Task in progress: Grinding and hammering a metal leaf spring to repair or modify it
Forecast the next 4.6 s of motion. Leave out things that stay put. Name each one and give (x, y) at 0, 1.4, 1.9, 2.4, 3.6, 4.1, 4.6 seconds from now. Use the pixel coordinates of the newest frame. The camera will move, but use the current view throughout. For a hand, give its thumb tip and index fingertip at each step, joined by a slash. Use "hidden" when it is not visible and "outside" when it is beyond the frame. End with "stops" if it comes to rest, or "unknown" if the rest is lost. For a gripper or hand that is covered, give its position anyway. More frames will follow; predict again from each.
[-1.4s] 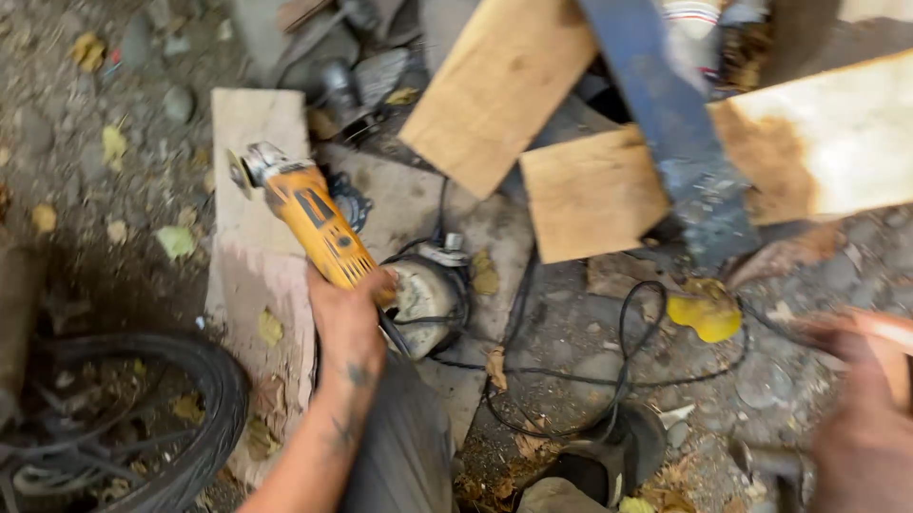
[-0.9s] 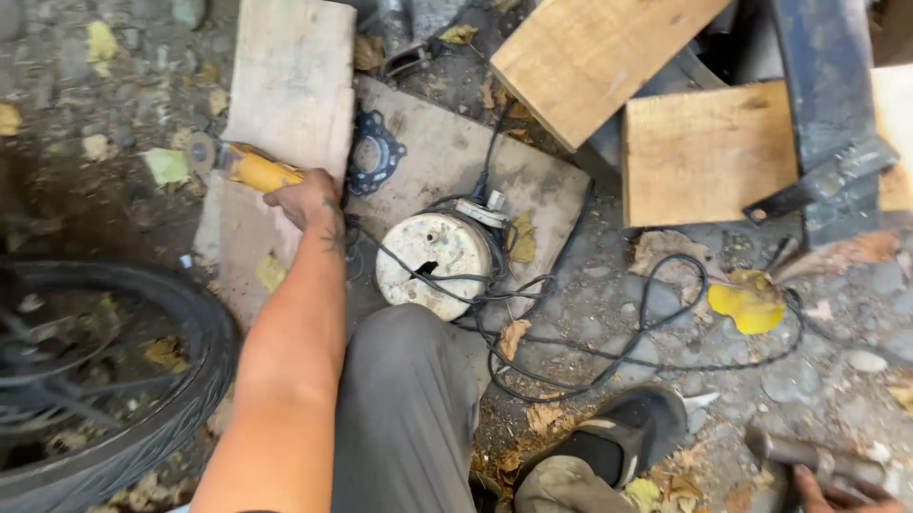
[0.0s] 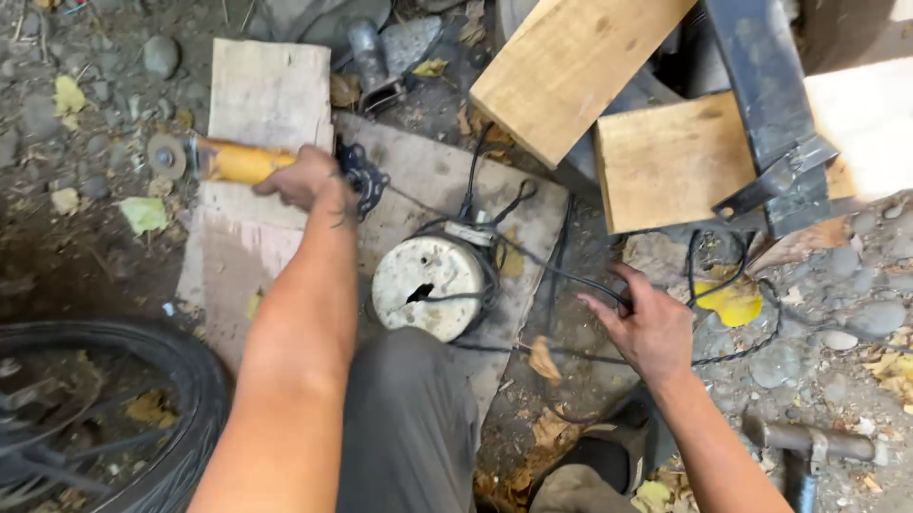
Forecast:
orange angle grinder: (235, 162) (268, 161) stops
metal hammer: (810, 463) (813, 494) outside outside (897, 415) outside outside
blue-gray steel leaf spring: (759, 64) (792, 78) (865, 165) (855, 225) (775, 166) (813, 216) (796, 196)
black grinder power cord: (599, 288) (588, 313) stops
left hand: (306, 149)/(272, 178) (690, 23)/(678, 14) (782, 90)/(827, 54) (885, 159)/(905, 116) (778, 76)/(758, 79) (832, 100)/(838, 74) unknown
right hand: (594, 295)/(610, 266) (782, 502)/outside outside outside (846, 416)/(834, 415) outside (859, 485)/(905, 495)

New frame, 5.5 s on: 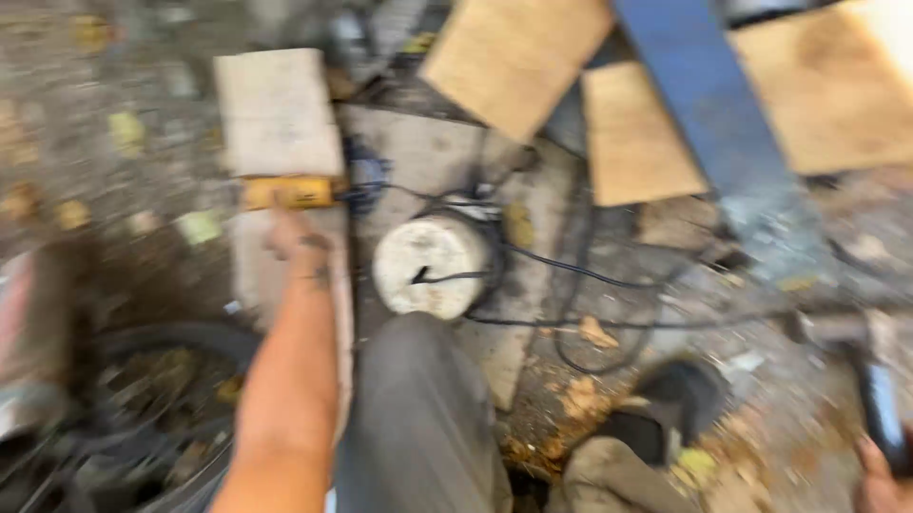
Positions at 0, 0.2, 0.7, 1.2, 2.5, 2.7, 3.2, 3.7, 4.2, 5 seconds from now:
orange angle grinder: (271, 192) (250, 220) (515, 176) outside outside outside (893, 310) (910, 320) (880, 324) (678, 141)
metal hammer: (873, 382) (910, 431) outside outside outside outside outside outside outside outside
left hand: (274, 200)/(278, 221) (281, 195)/(287, 202) (547, 283)/(503, 203) (747, 473)/(824, 407) (864, 488)/(862, 392) (872, 476)/(866, 383) (849, 453)/(814, 315) (849, 455)/(834, 324) (837, 460)/(791, 317) (722, 176)/(705, 127)
right hand: (831, 400)/(866, 374) outside (756, 379)/(775, 305) outside/(903, 364) (842, 317)/(910, 305) (842, 318)/outside (815, 307)/(877, 316) (828, 310)/(896, 325) (825, 336)/(867, 323) outside

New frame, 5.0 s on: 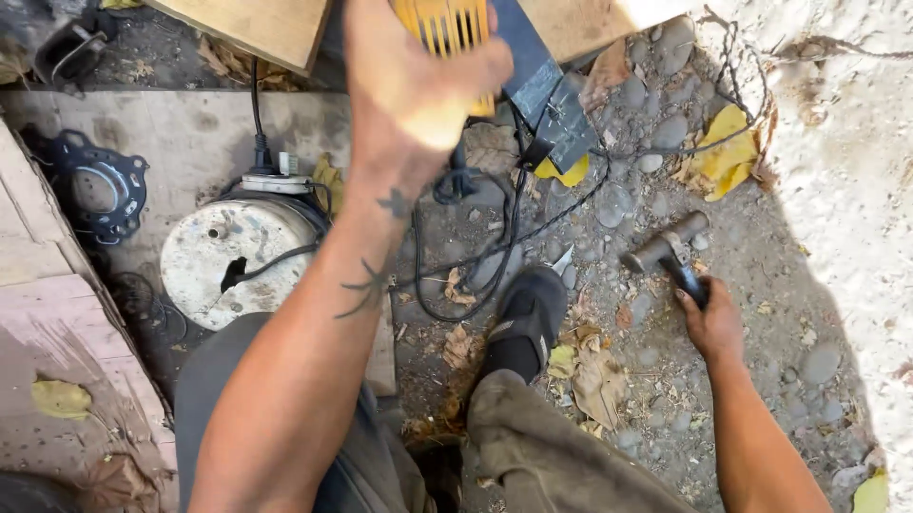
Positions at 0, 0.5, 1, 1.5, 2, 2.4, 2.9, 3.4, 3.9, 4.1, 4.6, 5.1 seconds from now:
orange angle grinder: (442, 21) outside outside outside outside (253, 204) (718, 146) (700, 80) (682, 87) (693, 76) (682, 77) (669, 84)
metal hammer: (680, 271) outside (808, 212) (686, 315) outside (667, 256) (613, 250) stops
left hand: (498, 65)/(466, 1) (223, 292)/(13, 241) (109, 338)/(22, 347) (104, 328)/(63, 344) (110, 325)/(39, 323) (412, 334)/(315, 249) (697, 260)/(649, 135) (724, 240)/(718, 151) (722, 243)/(734, 163) (721, 244)/(732, 159) (713, 250)/(739, 175) (726, 250)/(751, 174)
right hand: (683, 296)/(703, 284) (908, 291)/(826, 281) (747, 242)/(706, 259) (662, 336)/(640, 340) (871, 310)/(828, 295) (671, 277)/(689, 266) (692, 150)/(694, 125) (676, 118)/(706, 72) (669, 126)/(684, 76) (678, 111)/(695, 60) (677, 117)/(683, 67) (663, 120)/(685, 66)

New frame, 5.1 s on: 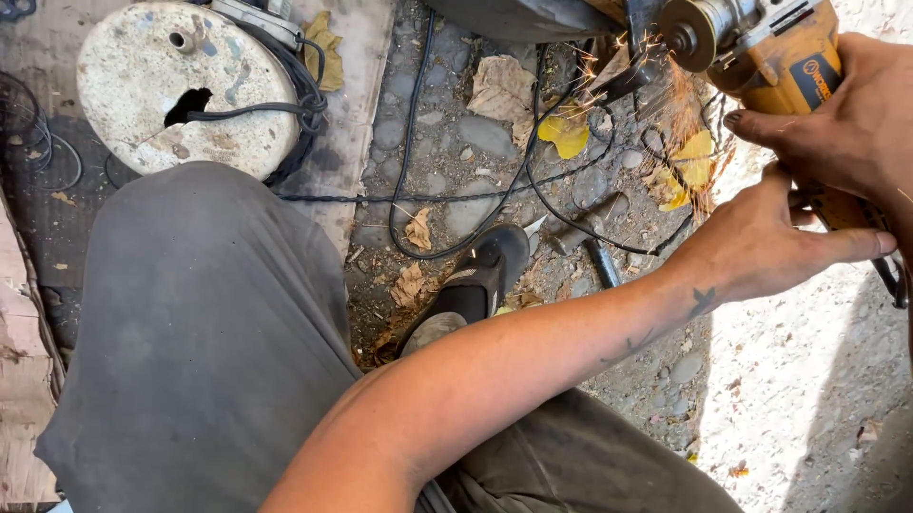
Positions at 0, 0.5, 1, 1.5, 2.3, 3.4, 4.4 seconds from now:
orange angle grinder: (799, 83) (813, 71) (805, 75) (800, 71) (787, 115) (792, 98) (788, 85)
left hand: (878, 253)/(836, 196) (877, 245)/(844, 201) (876, 248)/(818, 200) (877, 251)/(834, 188) (840, 279)/(790, 210) (826, 258)/(795, 198) (813, 245)/(792, 211)
right hand: (743, 124)/(785, 78) (753, 116)/(780, 65) (752, 122)/(788, 65) (753, 128)/(795, 72) (740, 155)/(784, 122) (744, 128)/(801, 80) (743, 113)/(799, 63)

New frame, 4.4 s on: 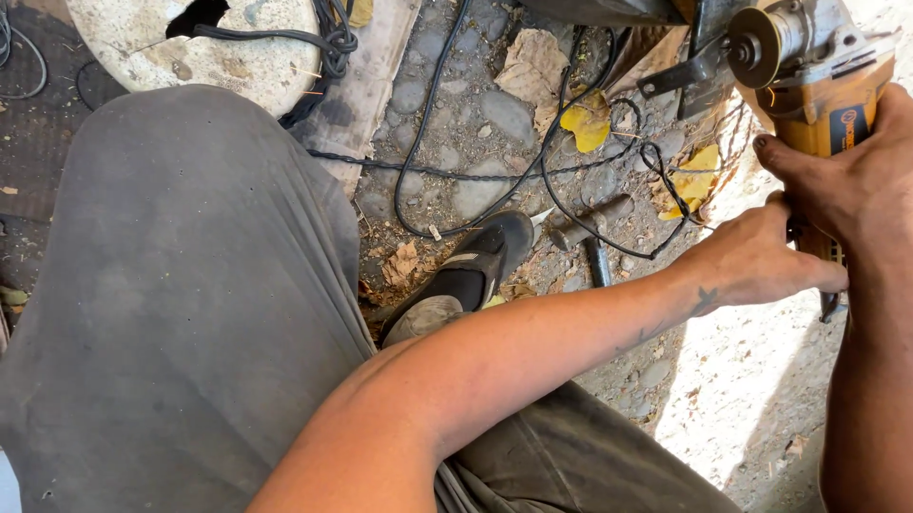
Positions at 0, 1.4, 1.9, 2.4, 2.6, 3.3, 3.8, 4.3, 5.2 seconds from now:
orange angle grinder: (827, 125) hidden hidden (773, 262) (698, 253) (810, 174) hidden outside hidden
metal hammer: (593, 249) (593, 249) (593, 249) (593, 249) (593, 249) (593, 249) (593, 249) (621, 237) (619, 289)
left hand: (836, 283)/(808, 250) (787, 252)/(760, 227) unknown

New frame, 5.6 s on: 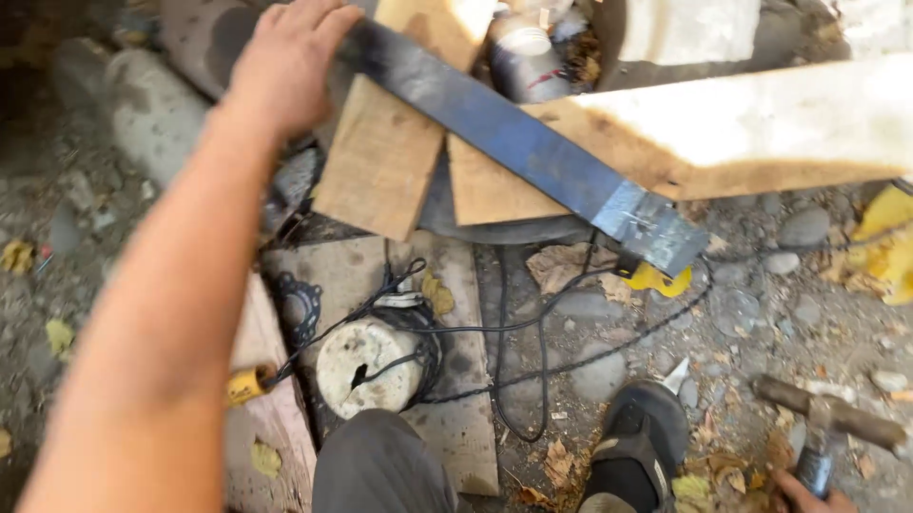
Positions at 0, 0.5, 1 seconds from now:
metal hammer: (817, 449) (793, 445) (816, 455)
blue-gray steel leaf spring: (478, 117) (561, 157) (585, 201)
left hand: (320, 83)/(356, 17) (397, 103)/(428, 67) (437, 165)/(515, 109)
right hand: (776, 472)/(782, 474) (734, 467)/(737, 476) (742, 465)/(744, 471)

